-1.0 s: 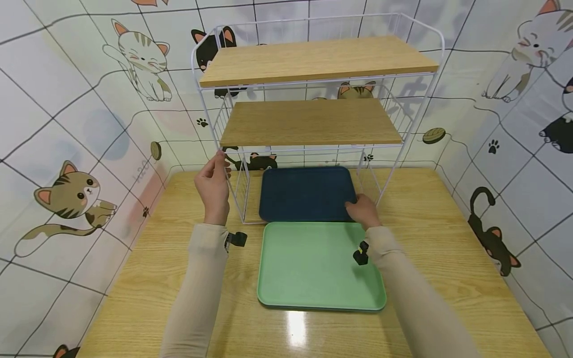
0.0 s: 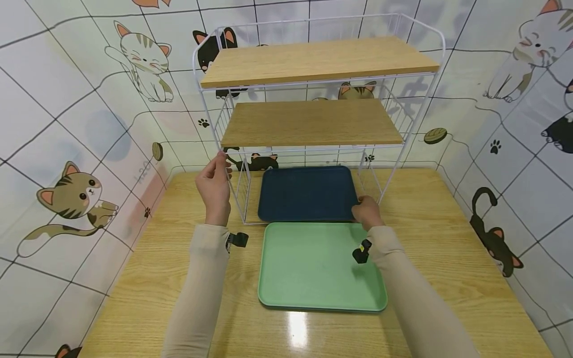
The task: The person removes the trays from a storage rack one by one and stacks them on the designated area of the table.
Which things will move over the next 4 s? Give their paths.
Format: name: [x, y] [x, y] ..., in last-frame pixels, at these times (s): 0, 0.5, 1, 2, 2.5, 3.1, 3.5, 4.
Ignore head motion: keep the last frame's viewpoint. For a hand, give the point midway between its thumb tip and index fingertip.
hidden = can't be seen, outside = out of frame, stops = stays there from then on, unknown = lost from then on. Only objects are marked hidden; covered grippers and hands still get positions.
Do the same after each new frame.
dark blue plastic tray: [308, 193] [308, 191] [309, 189] [310, 184] [310, 186] [315, 193] [320, 202] [323, 217]
right hand: [363, 202] [361, 199] [361, 197] [369, 194] [374, 197] [386, 207] [393, 218] [398, 236]

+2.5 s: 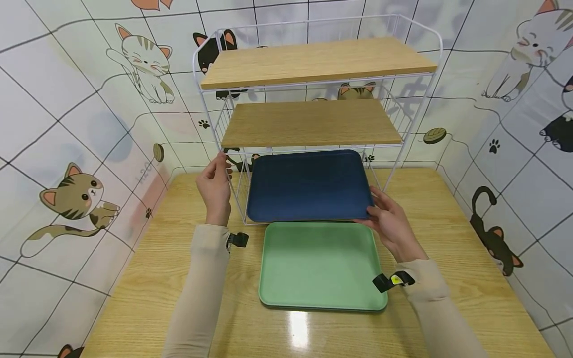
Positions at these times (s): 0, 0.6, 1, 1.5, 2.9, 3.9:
dark blue plastic tray: [310, 186] [314, 193] [319, 201] [322, 216] [322, 253] [322, 258]
right hand: [374, 196] [385, 207] [392, 217] [397, 235] [388, 270] [387, 276]

